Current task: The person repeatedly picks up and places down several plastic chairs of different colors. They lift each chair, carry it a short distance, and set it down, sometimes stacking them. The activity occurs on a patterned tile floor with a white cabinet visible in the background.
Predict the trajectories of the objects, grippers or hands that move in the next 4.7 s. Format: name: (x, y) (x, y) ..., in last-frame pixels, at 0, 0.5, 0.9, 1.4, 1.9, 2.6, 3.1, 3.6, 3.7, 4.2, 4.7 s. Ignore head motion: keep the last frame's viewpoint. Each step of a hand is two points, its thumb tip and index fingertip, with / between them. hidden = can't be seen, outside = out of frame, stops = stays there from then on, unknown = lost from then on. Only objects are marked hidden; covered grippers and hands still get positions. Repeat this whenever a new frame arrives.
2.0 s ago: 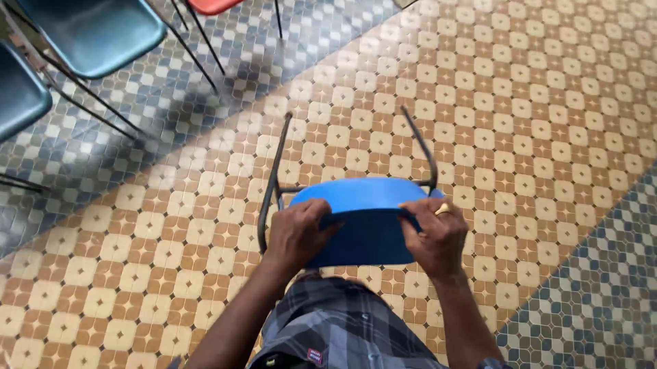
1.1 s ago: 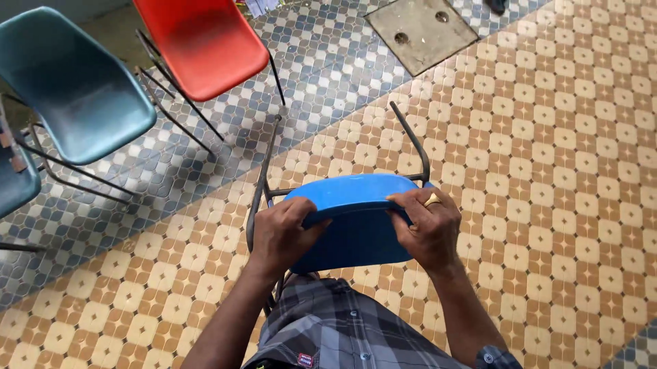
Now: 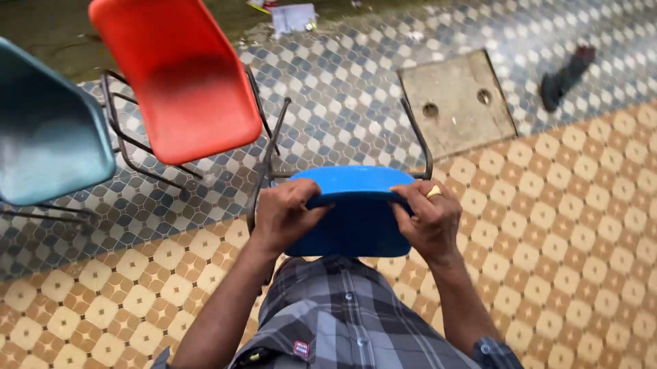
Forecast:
blue plastic chair: (349, 211) (349, 127) (338, 94) (342, 81) (341, 61) (319, 25) (315, 34) (310, 34) (310, 34) (314, 38) (310, 34)
left hand: (330, 205)/(314, 198) (329, 105)/(316, 102) (322, 82)/(311, 79) (330, 57)/(319, 53) (326, 30)/(312, 28) outside (284, 34)/(269, 8) (273, 79)/(257, 61) (271, 82)/(256, 61) (278, 81)/(261, 61) (302, 48)/(284, 27)
right hand: (393, 202)/(395, 191) (384, 105)/(381, 91) (367, 69)/(365, 59) (368, 38)/(365, 28) (360, 11)/outside outside outside outside outside outside (304, 19)/outside

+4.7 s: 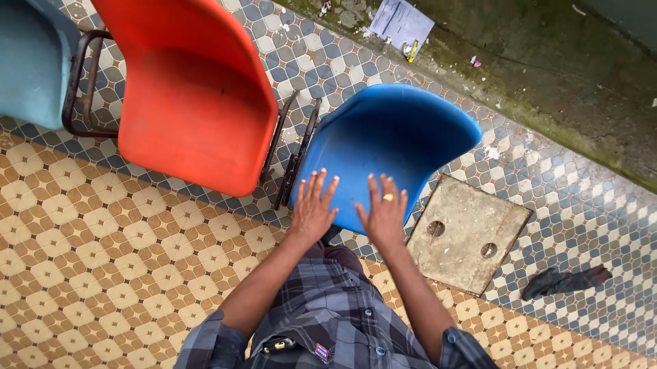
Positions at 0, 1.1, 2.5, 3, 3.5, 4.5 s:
left hand: (335, 209)/(335, 177) (325, 332)/(298, 319) outside outside outside outside
right hand: (355, 203)/(372, 175) (318, 363)/(304, 334) outside outside outside outside

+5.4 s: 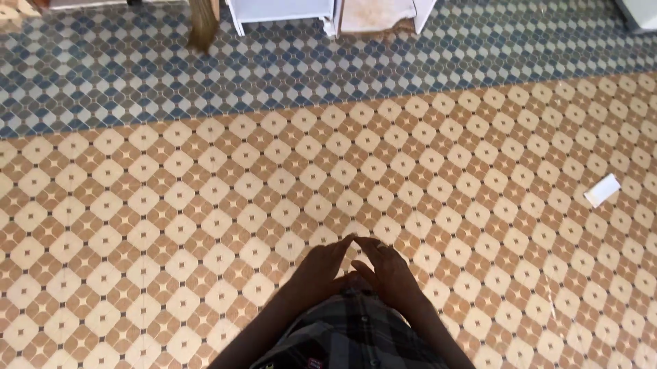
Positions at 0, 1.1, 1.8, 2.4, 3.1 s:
left hand: (356, 278)/(350, 233) (295, 81)/(272, 49) outside outside outside
right hand: (355, 265)/(358, 238) (279, 52)/(275, 41) outside outside outside

